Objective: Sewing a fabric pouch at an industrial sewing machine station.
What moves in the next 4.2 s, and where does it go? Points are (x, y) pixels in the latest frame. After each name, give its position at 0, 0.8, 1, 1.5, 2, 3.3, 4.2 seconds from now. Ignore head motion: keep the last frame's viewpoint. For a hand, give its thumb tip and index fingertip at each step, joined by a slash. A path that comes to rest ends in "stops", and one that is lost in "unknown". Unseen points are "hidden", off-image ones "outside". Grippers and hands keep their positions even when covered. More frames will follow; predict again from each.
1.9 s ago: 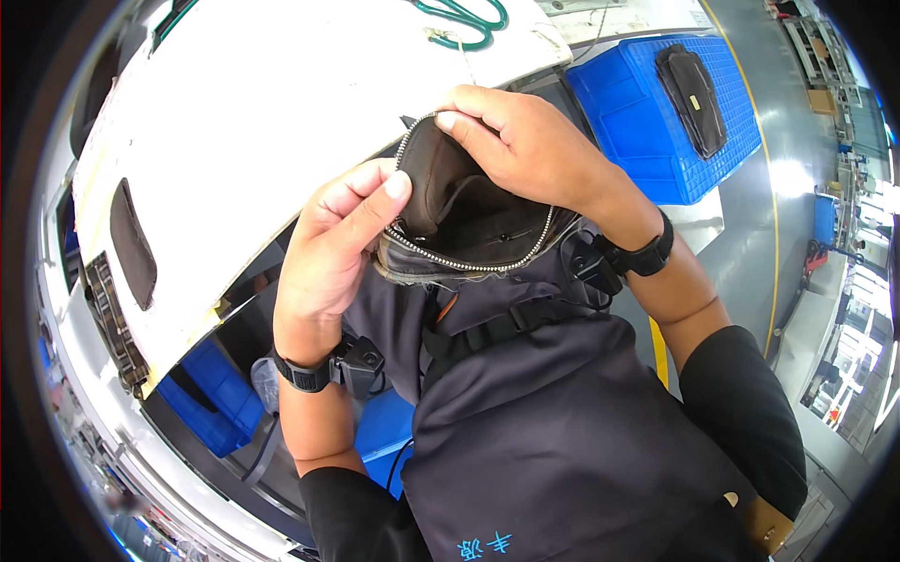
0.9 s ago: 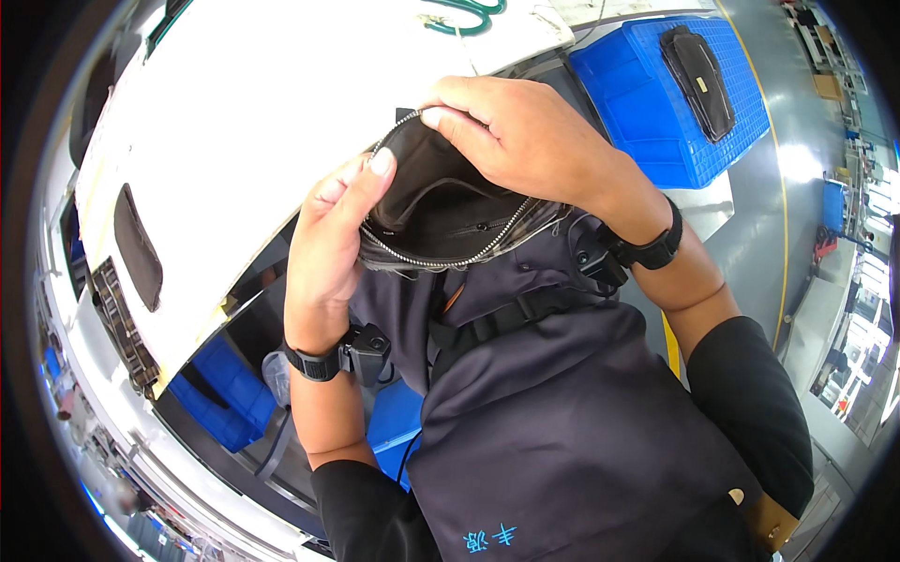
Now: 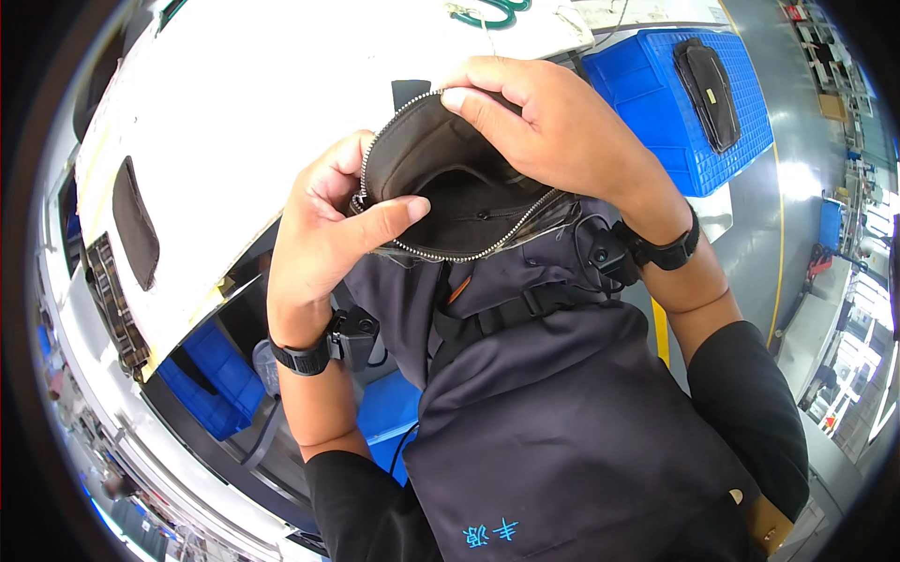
plaid zippered pouch: (453, 183) (449, 181) (479, 215) (487, 233) (479, 220) (402, 215) (438, 223)
left hand: (417, 205)/(406, 175) (403, 159)/(387, 129) (417, 233)/(429, 188) (419, 235)/(431, 182) (383, 140)/(421, 157) (296, 169)/(303, 230) (382, 262)/(370, 235)
right hand: (457, 100)/(449, 100) (454, 161)/(436, 85) (475, 157)/(441, 119) (478, 177)/(452, 139) (474, 171)/(452, 136) (397, 123)/(373, 128) (426, 111)/(406, 120)

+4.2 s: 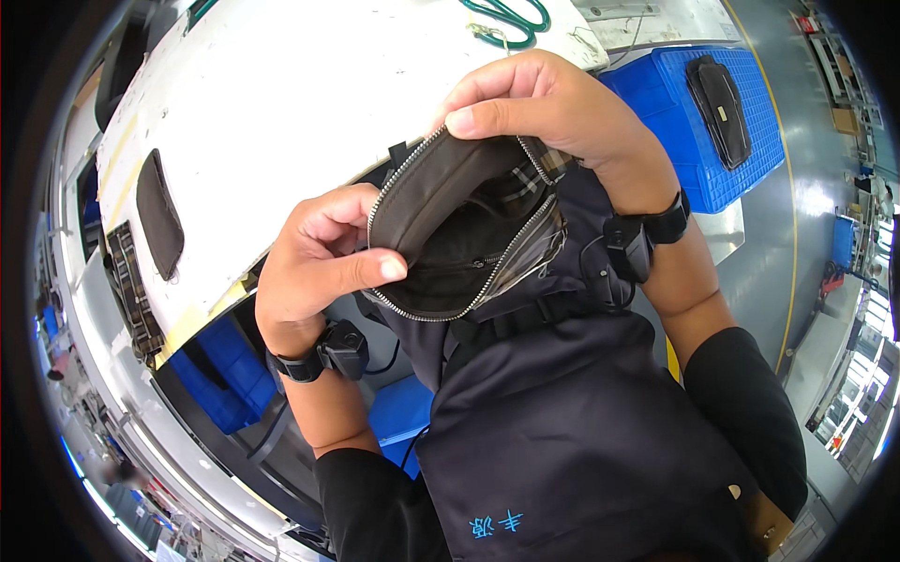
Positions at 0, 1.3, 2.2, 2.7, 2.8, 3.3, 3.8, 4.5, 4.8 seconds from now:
plaid zippered pouch: (461, 228) (302, 149) (354, 191) (379, 179) (387, 176) (390, 183) (400, 183) (414, 181) (362, 196)
left hand: (409, 261)/(398, 236) (204, 194)/(245, 157) (216, 210)/(254, 207) (258, 181)/(307, 173) (269, 172)/(320, 163) (260, 190)/(313, 167) (282, 189)/(323, 176) (364, 240)/(349, 219) (287, 165)/(269, 149)
right hand: (453, 125)/(434, 132) (422, 69)/(409, 56) (416, 108)/(384, 111) (466, 82)/(434, 77) (473, 82)/(438, 77) (467, 83)/(462, 83) (469, 88)/(460, 88) (489, 95)/(458, 88) (401, 157)/(406, 125)

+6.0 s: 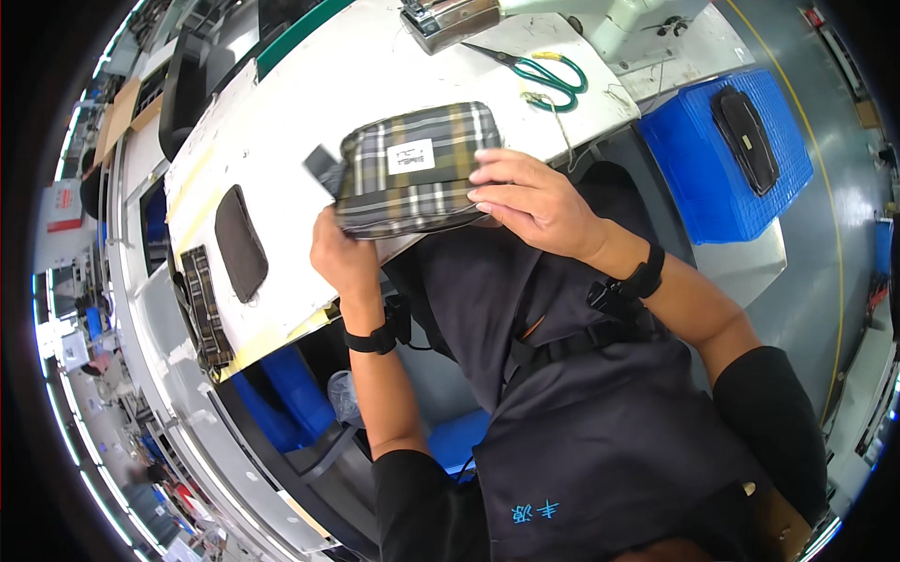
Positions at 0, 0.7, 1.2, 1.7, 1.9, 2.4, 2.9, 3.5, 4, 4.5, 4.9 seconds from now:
plaid zippered pouch: (416, 169) (402, 177) (402, 182) (340, 169) (255, 42) hidden hidden hidden hidden hidden hidden
plaid zipper gusset loop: (207, 308) (207, 308) (207, 308) (207, 308) (207, 308) (207, 308) (201, 299) (196, 310) (439, 274) (552, 244) (514, 200)
left hand: (355, 215)/(341, 205) (293, 188)/(298, 188) (309, 162)/(325, 190) (255, 176)/(271, 195) (222, 103)/(237, 92) (251, 292)/(253, 287) (217, 330)/(201, 324) (203, 317)/(196, 326) (427, 336)/(410, 328) (466, 346)/(476, 318) (415, 273)/(431, 247)
right hand: (486, 208)/(478, 196) (493, 135)/(480, 155) (467, 174)/(494, 186) (483, 150)/(495, 169) (476, 158)/(488, 173) (484, 148)/(496, 164) (479, 154)/(493, 168) (471, 160)/(487, 172) (480, 267)/(452, 193) (607, 313)/(616, 296) (592, 254)/(598, 242)

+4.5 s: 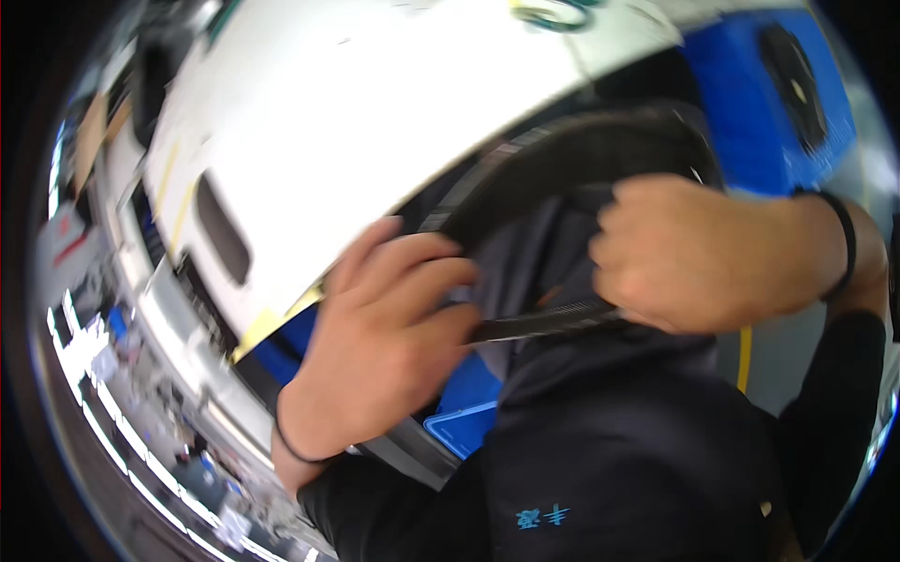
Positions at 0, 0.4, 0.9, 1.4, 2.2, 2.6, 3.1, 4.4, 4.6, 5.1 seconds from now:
plaid zipper gusset loop: (570, 218) (521, 156) (427, 103) (431, 98) (423, 105) (423, 105) (423, 105) (375, 83) (373, 81) (380, 77)
plaid fabric panel with dark lining: (795, 87) (795, 87) (795, 87) (811, 102) (805, 96) (677, 260) (571, 281) (444, 152) stops
left hand: (459, 351)/(469, 322) (393, 265)/(407, 235) (349, 197)/(349, 174) (386, 190)/(373, 180) (658, 517)/(690, 473) (621, 287)/(637, 227) (513, 287)/(509, 245) (356, 118)/(347, 115) (355, 112)/(343, 117) (364, 103)/(360, 89)
right hand: (633, 309)/(647, 289) (621, 236)/(630, 221) (544, 129)/(526, 103) (821, 83)/(835, 69) (842, 106)/(841, 98) (681, 238)/(663, 218) (575, 270)/(550, 251) (407, 78)/(416, 61) stops

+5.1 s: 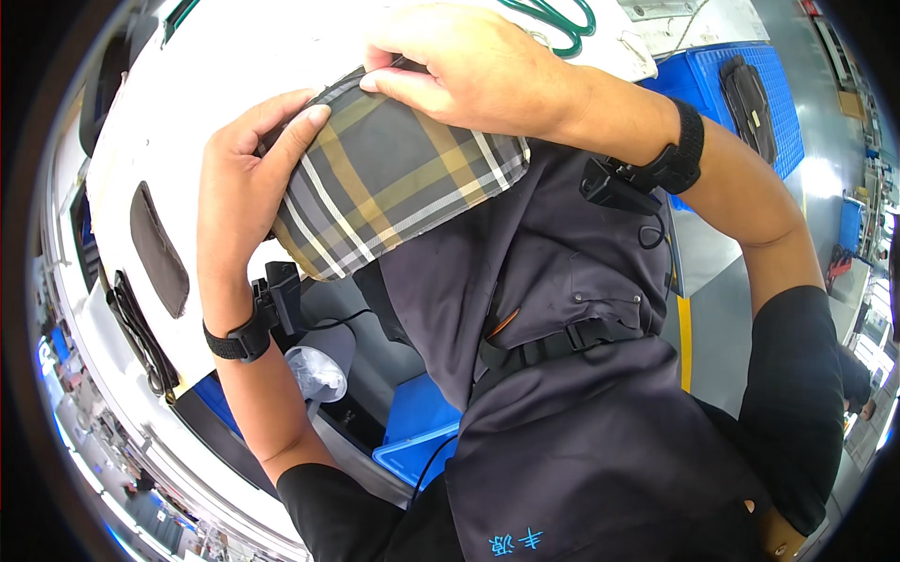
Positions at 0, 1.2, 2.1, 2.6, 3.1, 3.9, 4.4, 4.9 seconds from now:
plaid zipper gusset loop: (342, 86) (347, 87) (377, 69) (379, 73) (381, 79) (392, 99) stops
plaid fabric panel with dark lining: (394, 176) (395, 185) (408, 174) (417, 175) (422, 175) (424, 164) stops
left hand: (321, 114)/(316, 98) (305, 126)/(305, 113) (305, 136)/(303, 120) (306, 144)/(304, 123) (308, 152)/(307, 127) (309, 169)/(321, 137) stops
right hand: (375, 81)/(388, 68) (391, 80)/(394, 62) (461, 56)/(468, 45) (464, 56)/(472, 45) (462, 59)/(477, 48) (497, 103)/(485, 85) (505, 109)/(495, 88) (507, 108)/(493, 87)

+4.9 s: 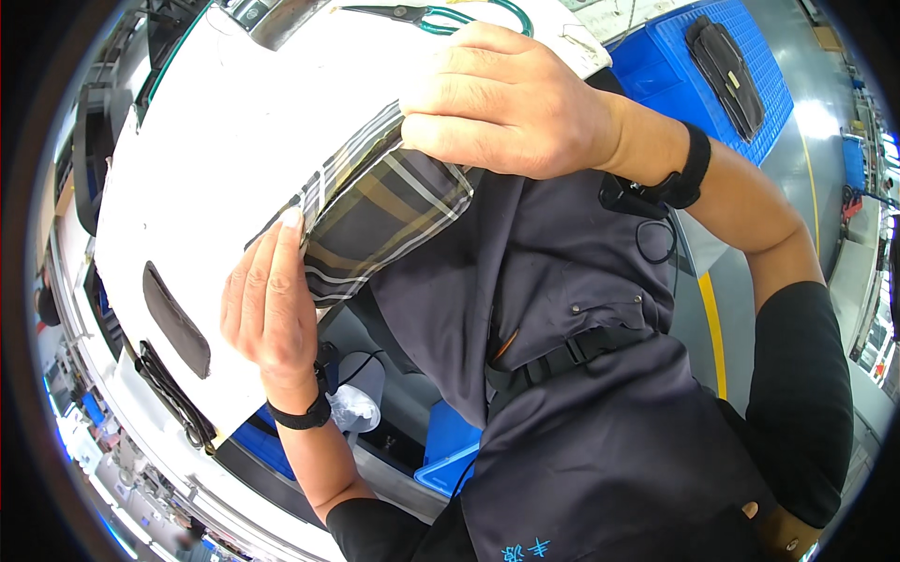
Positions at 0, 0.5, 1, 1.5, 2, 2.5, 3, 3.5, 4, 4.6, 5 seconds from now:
plaid zipper gusset loop: (345, 160) (347, 157) (345, 158) (349, 155) (381, 178) (538, 245) (417, 173) (376, 164) (333, 148) (322, 100) (317, 130)
plaid fabric panel with dark lining: (382, 221) (385, 218) (388, 216) (391, 215) (403, 256) (386, 313) (274, 157) (252, 120) (252, 102) (245, 55) (240, 54)
left hand: (288, 241)/(289, 214) (291, 236)/(292, 210) (286, 237)/(286, 213) (291, 241)/(290, 215) (310, 256)/(308, 228) (268, 245)/(265, 225) (200, 39)/(206, 35) outside (199, 26)/outside (269, 101)/(261, 47) (277, 119)/(274, 77)
right hand: (447, 148)/(424, 134) (443, 134)/(416, 128) (412, 133)/(401, 117) (411, 132)/(402, 111) (412, 209)/(392, 161) (373, 250)/(391, 226) (269, 36)/(302, 57) (270, 33)/(273, 31) (261, 26)/(298, 52) (325, 114)/(277, 70) (339, 131)/(288, 79)

